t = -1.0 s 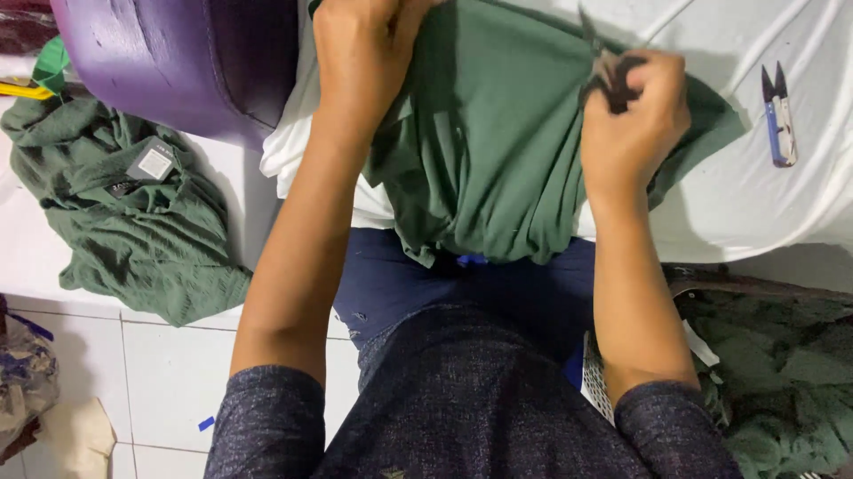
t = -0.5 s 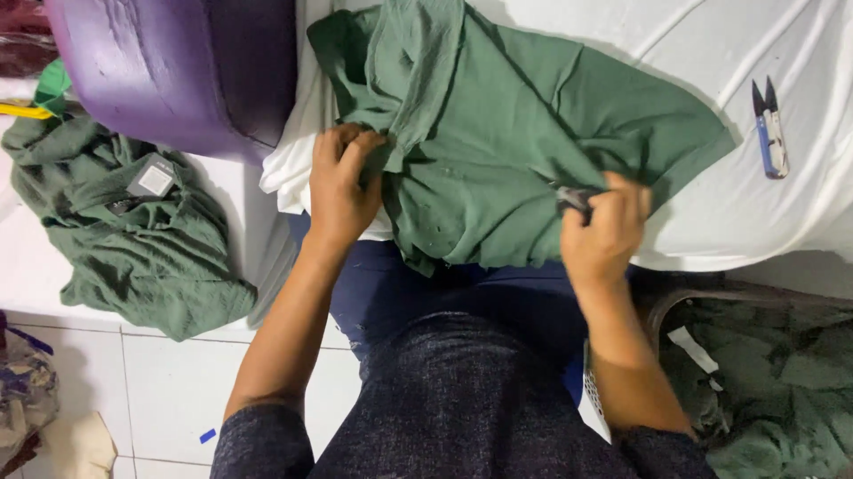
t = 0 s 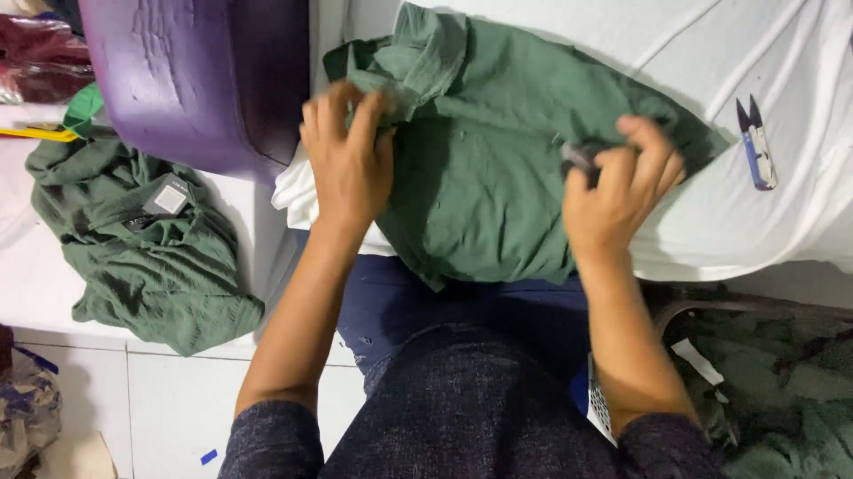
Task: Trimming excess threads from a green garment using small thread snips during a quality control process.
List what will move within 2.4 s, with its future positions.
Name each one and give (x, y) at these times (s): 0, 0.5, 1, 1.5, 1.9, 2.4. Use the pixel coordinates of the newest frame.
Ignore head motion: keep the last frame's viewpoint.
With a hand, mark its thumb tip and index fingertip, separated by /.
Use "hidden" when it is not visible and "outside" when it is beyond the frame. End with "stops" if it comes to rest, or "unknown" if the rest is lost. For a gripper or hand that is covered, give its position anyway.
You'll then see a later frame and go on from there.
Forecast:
black-handled thread snips: (578, 157) (517, 170) (484, 174) (508, 259) (514, 198) (483, 278)
left hand: (378, 134)/(381, 98) (442, 183)/(437, 163) (446, 253)/(426, 256) (435, 204)/(426, 207) (451, 299)/(432, 288) (423, 241)/(421, 244)
right hand: (589, 138)/(603, 170) (502, 165)/(529, 177) (481, 168)/(498, 175) (484, 264)/(492, 254) (517, 198)/(528, 204) (489, 263)/(500, 276)

